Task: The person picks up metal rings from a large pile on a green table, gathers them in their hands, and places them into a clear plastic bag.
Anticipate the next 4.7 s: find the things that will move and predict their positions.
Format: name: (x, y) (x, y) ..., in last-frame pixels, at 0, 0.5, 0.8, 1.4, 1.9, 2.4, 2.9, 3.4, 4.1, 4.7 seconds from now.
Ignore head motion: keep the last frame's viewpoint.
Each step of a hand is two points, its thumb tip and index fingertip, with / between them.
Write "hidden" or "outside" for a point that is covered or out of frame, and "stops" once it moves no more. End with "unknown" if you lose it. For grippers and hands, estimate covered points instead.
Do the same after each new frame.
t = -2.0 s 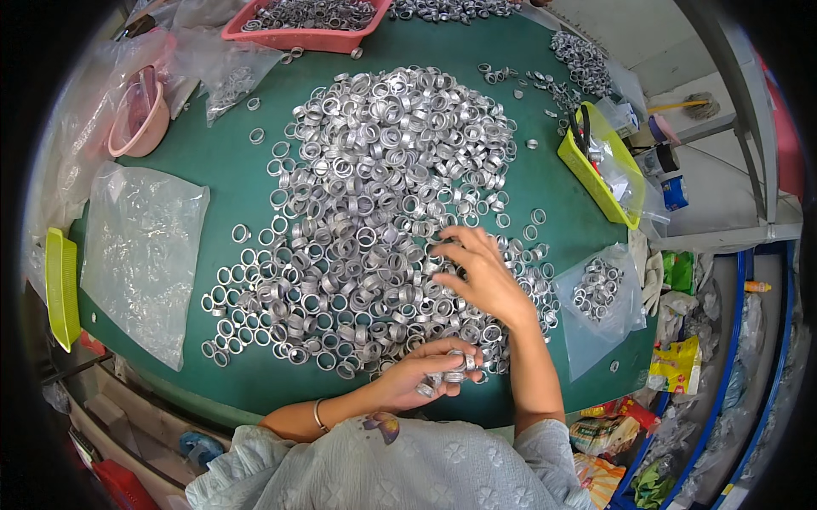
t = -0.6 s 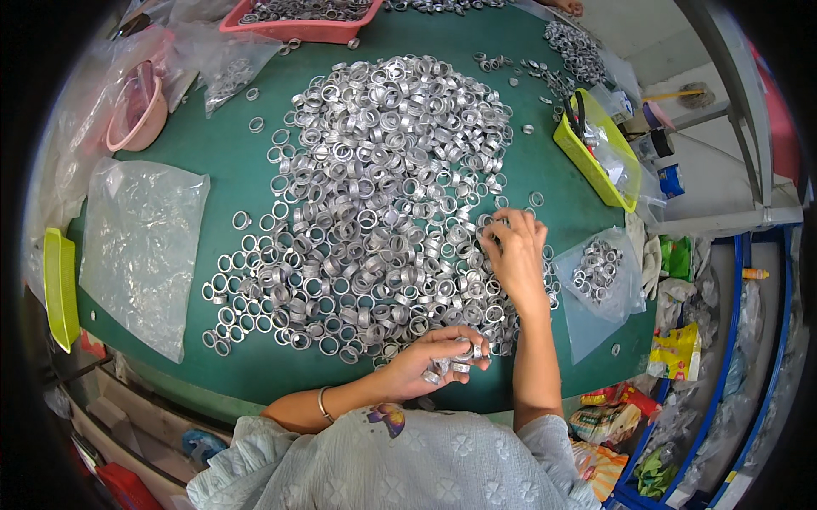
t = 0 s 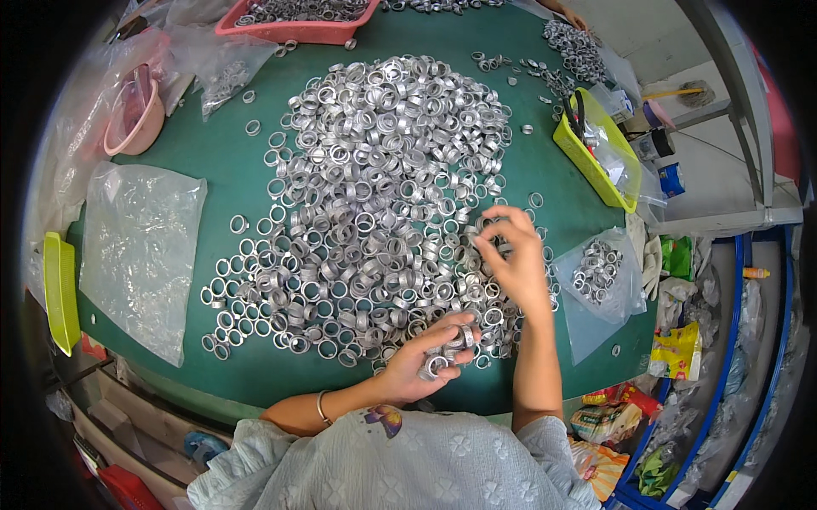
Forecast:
right hand: (476, 245)/(486, 240) (466, 243)/(474, 240) (492, 232)/(500, 217) (487, 206)/(495, 199) (487, 197)/(498, 189) (479, 199)/(478, 195) (463, 212)/(466, 189) (446, 218)/(455, 179) (488, 170)/(494, 156) (492, 163)/(494, 157)

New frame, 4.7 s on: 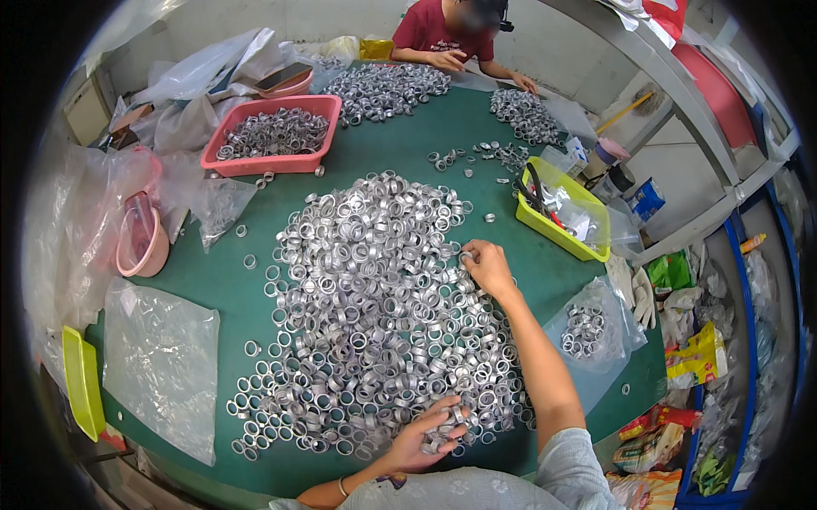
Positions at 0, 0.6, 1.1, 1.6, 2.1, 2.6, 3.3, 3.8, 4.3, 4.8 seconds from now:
handful of silver metal rings: (444, 428) (440, 427) (441, 429) (446, 438) (420, 418) (380, 432) (426, 463) (425, 465) (426, 468) (431, 456)
silver metal ring: hidden (491, 305) (440, 482) (440, 482) (440, 482) (441, 474) (476, 458) hidden hidden hidden
left hand: (442, 416)/(456, 399) (440, 413)/(452, 397) (439, 415)/(450, 398) (440, 414)/(459, 407) (406, 393)/(418, 391) (362, 404)/(379, 400) (415, 436)/(440, 436) (412, 440)/(433, 442) (423, 443)/(439, 442) (426, 439)/(432, 427)
right hand: (464, 257)/(465, 250) (500, 305)/(479, 287) (491, 360)/(481, 341) (494, 411)/(493, 387) (471, 457)/(468, 443) (437, 477)/(434, 468) (464, 460)/(469, 448) (475, 422)/(486, 414) (482, 446)/(490, 441) (488, 447)/(497, 422)

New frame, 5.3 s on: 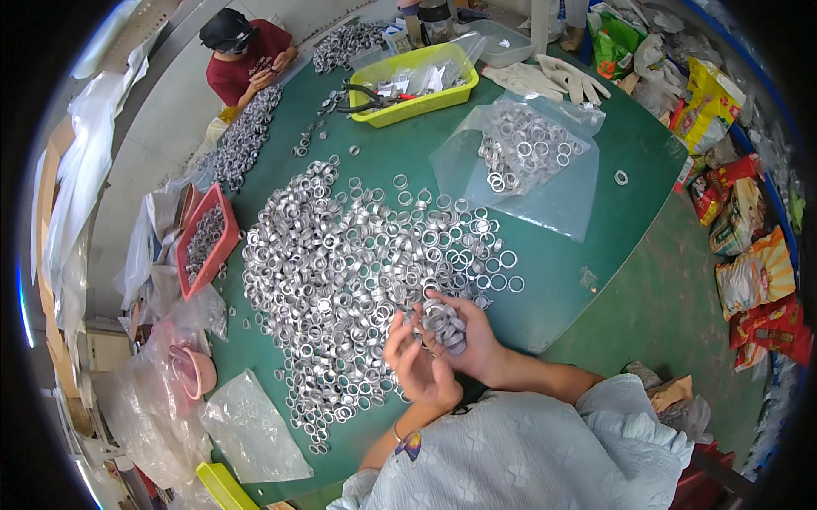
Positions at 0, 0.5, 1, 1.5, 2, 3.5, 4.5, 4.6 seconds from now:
left hand: (434, 361)/(409, 338) (429, 342)/(405, 318) (441, 335)/(446, 317) (454, 324)/(443, 290) (421, 289)/(405, 267) (396, 320)/(379, 306) (360, 354)/(381, 329) (364, 346)/(368, 322)
right hand: (446, 297)/(432, 294) (509, 177)/(472, 178) (490, 252)/(489, 242) (481, 247)/(468, 245) (476, 271)/(454, 259) (407, 303)/(397, 287) (413, 335)/(397, 318) (415, 341)/(409, 337)

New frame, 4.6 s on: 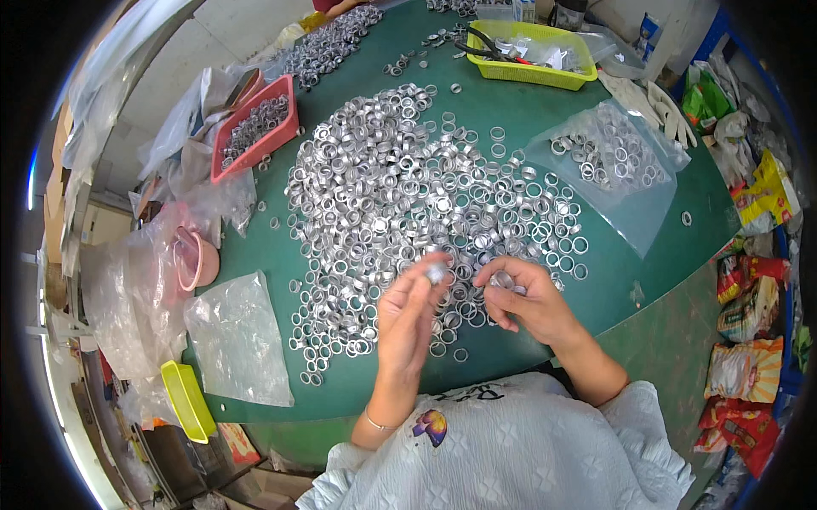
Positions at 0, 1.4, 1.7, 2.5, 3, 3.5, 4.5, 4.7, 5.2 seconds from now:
small handful of silver metal rings: (506, 283) (468, 309) (462, 322) (462, 326) (469, 314) (469, 322) (476, 334) stops
left hand: (424, 281)/(433, 256) (450, 277)/(483, 263) (454, 282)/(476, 288) (464, 293)/(483, 290) (453, 286)/(485, 270) (453, 286)/(481, 278) (477, 297)/(504, 285) (480, 301)/(509, 291) (484, 300)/(512, 292)
right hand: (485, 291)/(475, 285) (468, 284)/(459, 270) (442, 258)/(426, 240) (480, 228)/(472, 218) (456, 237)/(452, 230) (439, 232)/(438, 219) (433, 263)/(411, 242) (409, 290)/(382, 271) (405, 264)/(379, 240)

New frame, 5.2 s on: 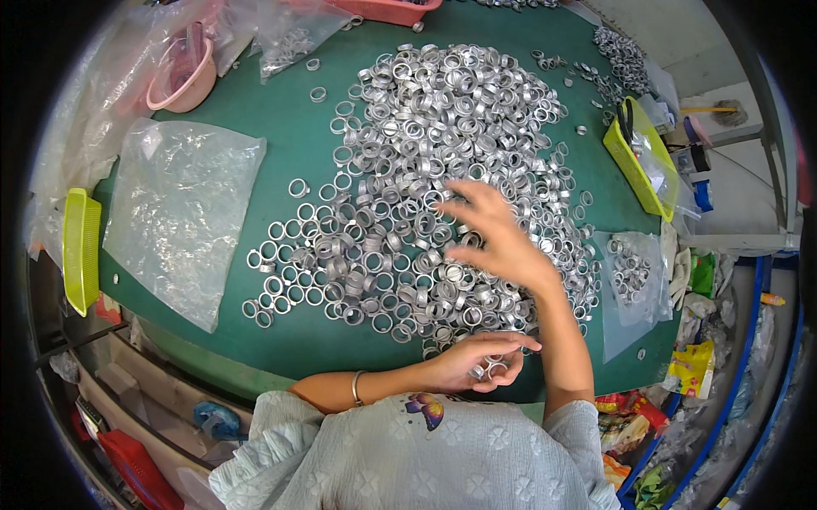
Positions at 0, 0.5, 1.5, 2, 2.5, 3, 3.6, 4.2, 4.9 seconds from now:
small handful of silver metal rings: (489, 368) (489, 370) (486, 367) (484, 366) (484, 365) (485, 349) (484, 337) (478, 323) (479, 325)
right hand: (455, 257)/(447, 215) (506, 247)/(503, 222) (477, 300)/(468, 264) (485, 255)/(486, 233) (486, 207)/(491, 200) (505, 225)/(510, 218) (514, 219)/(522, 215) (523, 324)/(524, 303) (504, 314)/(510, 301)

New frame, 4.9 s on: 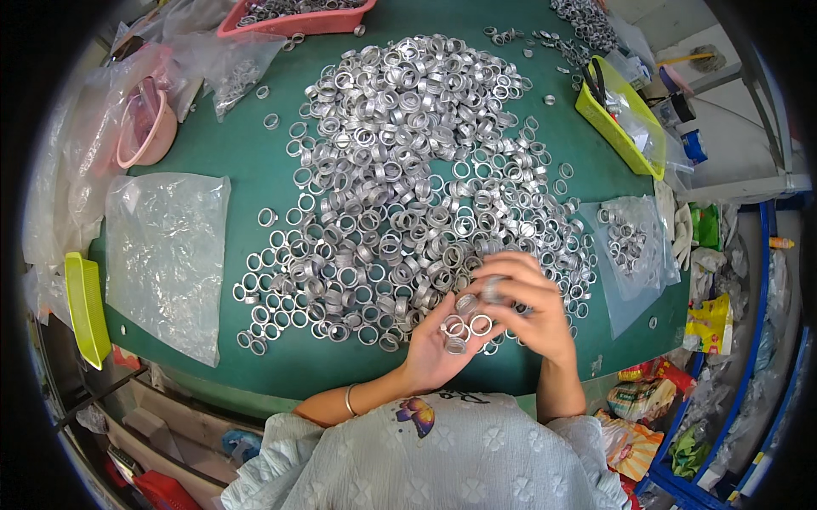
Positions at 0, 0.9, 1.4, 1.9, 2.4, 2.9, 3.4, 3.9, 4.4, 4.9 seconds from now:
small handful of silver metal rings: (465, 324) (455, 326) (448, 323) (457, 341) (512, 319) (514, 322) (515, 325) (521, 324) (526, 323) (555, 296)
left hand: (444, 292)/(484, 282) (443, 284)/(481, 260) (438, 280)/(478, 255) (445, 280)/(490, 267) (443, 278)/(490, 263) (437, 277)/(483, 257) (438, 276)/(489, 259) (442, 281)/(487, 263) (449, 293)/(498, 276) (469, 304)/(493, 281)
right hand: (487, 309)/(492, 295) (553, 289)/(539, 286) (584, 317)/(543, 315) (474, 312)/(473, 298) (508, 327)/(494, 305) (467, 339)/(467, 326) (526, 294)/(500, 309) (455, 330)/(460, 308) (544, 311)/(532, 296) (567, 277)/(560, 269)

